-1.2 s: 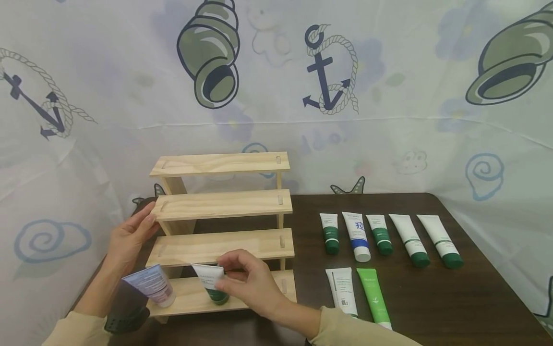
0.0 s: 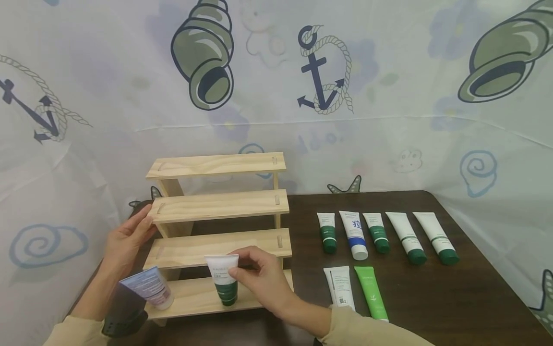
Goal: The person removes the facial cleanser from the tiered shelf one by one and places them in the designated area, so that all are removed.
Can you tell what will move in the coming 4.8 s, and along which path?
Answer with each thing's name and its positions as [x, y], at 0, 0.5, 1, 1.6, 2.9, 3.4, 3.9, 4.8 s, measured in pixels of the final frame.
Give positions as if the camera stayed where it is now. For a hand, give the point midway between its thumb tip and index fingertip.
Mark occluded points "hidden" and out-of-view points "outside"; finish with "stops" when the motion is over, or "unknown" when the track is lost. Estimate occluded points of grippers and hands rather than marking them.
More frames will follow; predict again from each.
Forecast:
white and dark green cleanser tube: [225, 279] [281, 257] [350, 245] [397, 272] [398, 291] stops
right hand: [222, 264] [281, 243] [350, 230] [393, 249] [391, 269] [392, 270] [392, 270] [386, 257]

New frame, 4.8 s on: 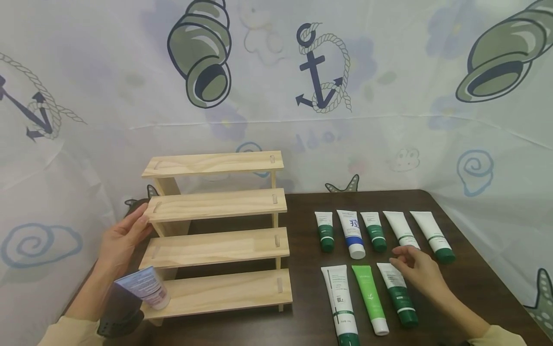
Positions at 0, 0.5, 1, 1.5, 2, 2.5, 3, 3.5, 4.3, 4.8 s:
blue and pink cleanser tube: [146, 287] [146, 287] [146, 287] [146, 287] [146, 287] [144, 288] [144, 287] [151, 287] [214, 267] [273, 247]
right hand: [384, 256] [330, 239] [255, 244] [196, 262] [155, 270] [140, 274] [139, 275] [148, 275] [212, 252] [274, 233]

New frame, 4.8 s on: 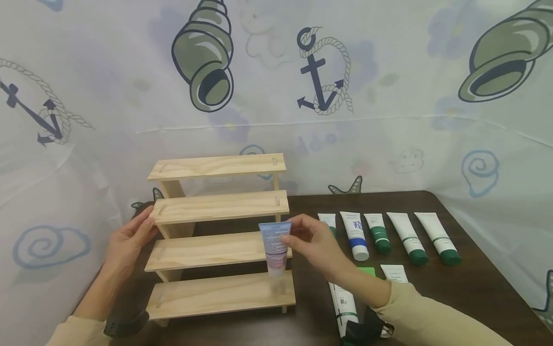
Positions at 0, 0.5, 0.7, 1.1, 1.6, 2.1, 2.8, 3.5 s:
blue and pink cleanser tube: [276, 248] [340, 241] [373, 239] [411, 251] [438, 287] [431, 294] stops
right hand: [275, 234] [339, 226] [372, 222] [408, 232] [433, 265] [425, 274] [424, 274] [436, 262]

